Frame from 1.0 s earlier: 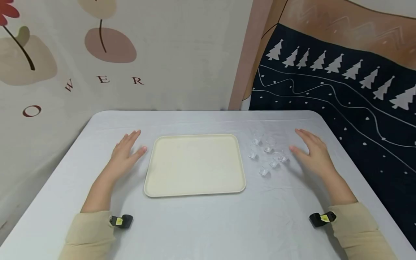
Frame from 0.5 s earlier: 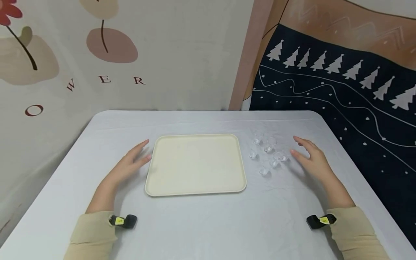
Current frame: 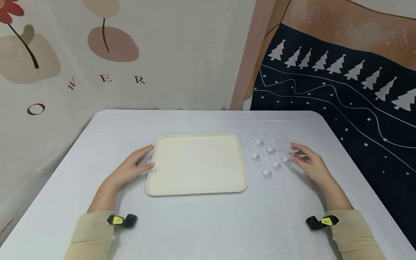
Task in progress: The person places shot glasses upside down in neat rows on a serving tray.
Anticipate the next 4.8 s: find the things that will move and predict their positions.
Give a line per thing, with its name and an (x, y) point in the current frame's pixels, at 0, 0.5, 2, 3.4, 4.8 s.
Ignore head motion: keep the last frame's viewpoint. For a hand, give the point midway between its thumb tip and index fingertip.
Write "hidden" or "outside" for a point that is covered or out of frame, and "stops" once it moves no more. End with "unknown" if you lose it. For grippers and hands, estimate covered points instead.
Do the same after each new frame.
clear shot glass: (287, 156) (288, 156) (288, 151) (223, 147) (187, 151)
right hand: (286, 151) (283, 152) (281, 151) (215, 148) (181, 150)

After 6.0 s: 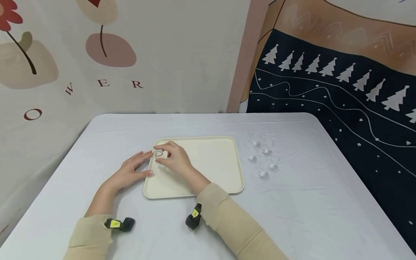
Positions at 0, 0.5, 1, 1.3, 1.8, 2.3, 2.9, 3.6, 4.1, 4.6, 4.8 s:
right hand: (148, 154) (149, 157) (154, 155) (160, 155) (174, 159) (204, 161) (247, 158) (273, 156) (270, 160) (267, 164) (267, 165)

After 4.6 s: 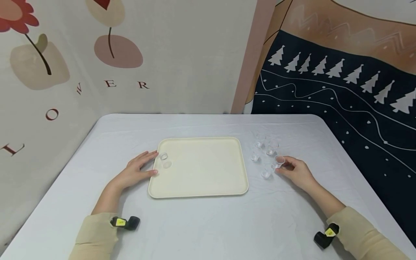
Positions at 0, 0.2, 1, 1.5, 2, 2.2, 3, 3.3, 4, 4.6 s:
clear shot glass: (278, 163) (279, 163) (278, 159) (265, 159) (244, 155) (242, 154) (227, 155) (217, 155) (190, 155) (180, 157)
right hand: (272, 166) (272, 166) (271, 161) (253, 161) (239, 157) (236, 155) (219, 151) (208, 152) (181, 151) (170, 153)

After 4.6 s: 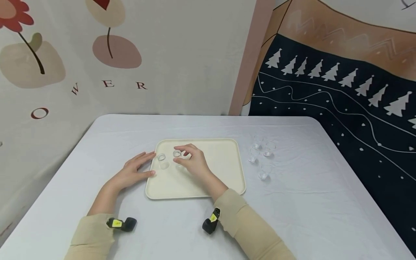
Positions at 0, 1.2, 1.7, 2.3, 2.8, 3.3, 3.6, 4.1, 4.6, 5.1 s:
right hand: (168, 153) (175, 153) (191, 154) (221, 161) (247, 162) (260, 164) (261, 167) (260, 171) (259, 174) (259, 175)

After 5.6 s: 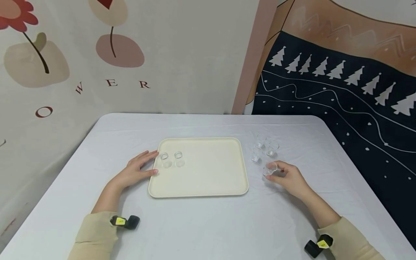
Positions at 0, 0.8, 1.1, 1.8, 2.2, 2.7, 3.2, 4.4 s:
clear shot glass: (270, 170) (261, 162) (253, 160) (240, 158) (225, 157) (205, 155) (195, 156) (192, 158)
right hand: (262, 172) (249, 161) (247, 161) (235, 155) (217, 153) (196, 151) (186, 152) (185, 154)

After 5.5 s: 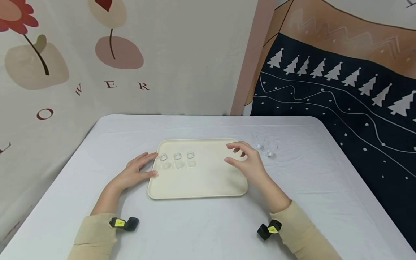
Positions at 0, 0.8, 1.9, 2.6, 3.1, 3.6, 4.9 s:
clear shot glass: (271, 151) (271, 151) (271, 151) (271, 151) (272, 151) (274, 149) (256, 149)
right hand: (221, 153) (254, 144) (271, 145) (265, 152) (266, 151) (267, 149) (249, 149)

